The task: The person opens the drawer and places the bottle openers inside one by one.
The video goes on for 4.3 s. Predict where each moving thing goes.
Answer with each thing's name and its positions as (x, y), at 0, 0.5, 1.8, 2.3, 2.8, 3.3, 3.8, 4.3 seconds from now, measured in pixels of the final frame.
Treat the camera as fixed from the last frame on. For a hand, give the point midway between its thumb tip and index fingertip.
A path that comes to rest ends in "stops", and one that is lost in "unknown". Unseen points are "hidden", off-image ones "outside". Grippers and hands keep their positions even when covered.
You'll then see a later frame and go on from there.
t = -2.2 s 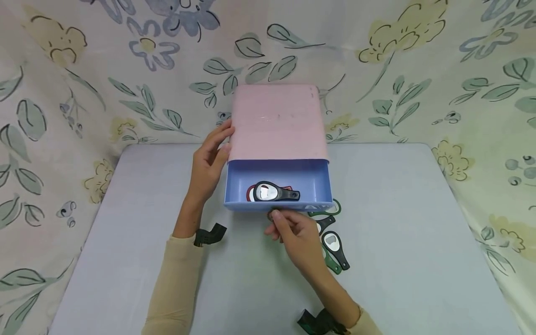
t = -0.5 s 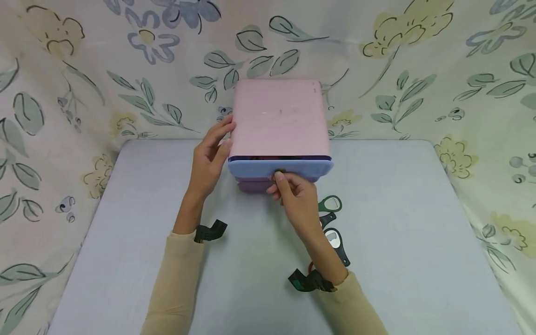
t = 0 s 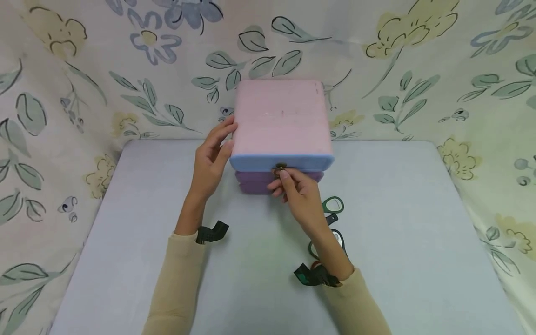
purple drawer: (276, 177) (276, 177) (279, 177) (278, 180) (279, 183) (279, 187) (279, 195) (278, 201)
right hand: (277, 173) (279, 191) (275, 187) (275, 191) (274, 195) (276, 202) (276, 213) (275, 224)

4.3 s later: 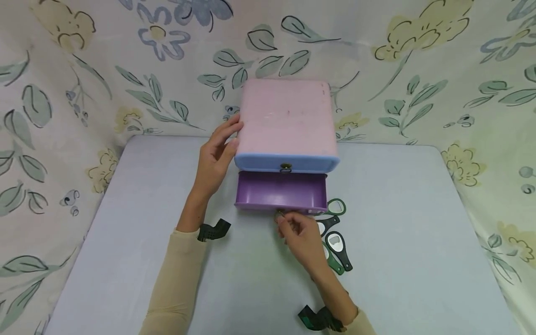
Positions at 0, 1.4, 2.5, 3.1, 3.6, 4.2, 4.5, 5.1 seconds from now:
green bottle opener: (332, 262) (332, 262) (332, 262) (323, 254) (324, 253) (327, 253) (328, 251) (336, 247)
right hand: (278, 225) (280, 231) (310, 248) (315, 250) (317, 251) (321, 250) (321, 248) (328, 241)

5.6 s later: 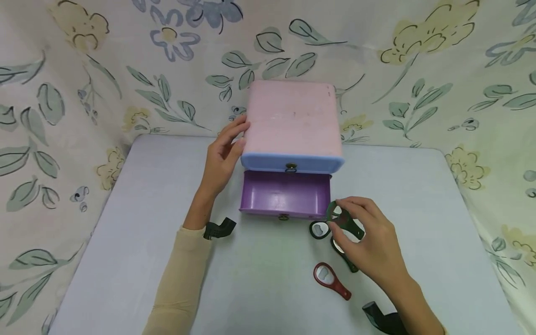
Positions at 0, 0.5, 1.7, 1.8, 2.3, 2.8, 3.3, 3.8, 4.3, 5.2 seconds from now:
green bottle opener: (344, 220) (313, 197) (288, 206) stops
right hand: (333, 217) (304, 198) (306, 198) (311, 202) (329, 223) (327, 262) (321, 273) stops

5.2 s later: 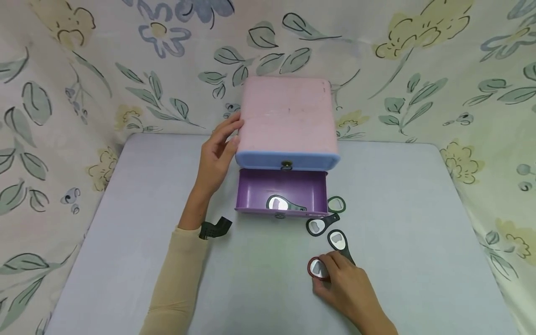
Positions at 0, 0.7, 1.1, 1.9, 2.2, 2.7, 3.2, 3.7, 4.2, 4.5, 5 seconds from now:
red bottle opener: (322, 271) (322, 272) (313, 266) (306, 267) (308, 270) (309, 270) (306, 269) (306, 247) (307, 209) (298, 191) (290, 198)
right hand: (319, 272) (319, 273) (313, 273) (306, 269) (312, 271) (318, 276) (311, 277) (315, 255) (316, 214) (306, 196) (291, 194)

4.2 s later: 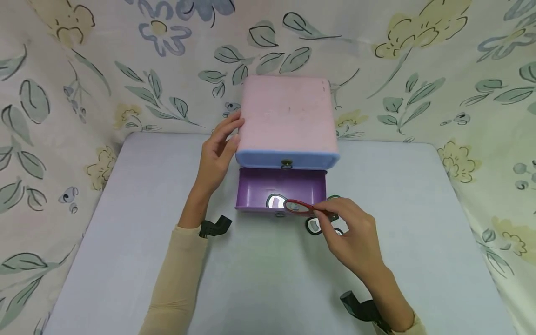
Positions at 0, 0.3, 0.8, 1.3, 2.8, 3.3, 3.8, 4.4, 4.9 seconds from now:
purple drawer: (281, 199) (281, 199) (281, 199) (281, 199) (281, 199) (281, 199) (281, 199) (282, 194) (283, 183)
red bottle opener: (307, 207) (299, 190) (290, 197) (293, 195) (293, 195) (293, 195) (293, 195) (293, 195) hidden
right hand: (316, 212) (306, 195) (291, 193) (323, 196) (290, 230) (276, 228) (275, 221) (276, 212) (277, 193)

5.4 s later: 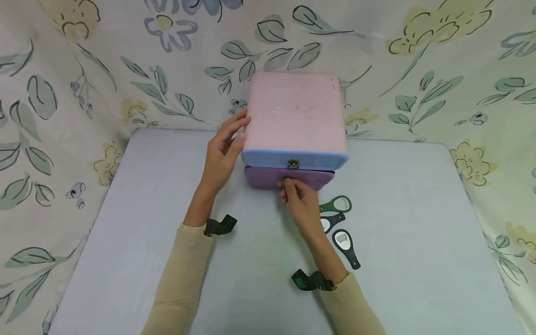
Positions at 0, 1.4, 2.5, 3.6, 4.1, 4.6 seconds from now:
right hand: (282, 184) (287, 194) (283, 194) (280, 192) (279, 195) (279, 202)

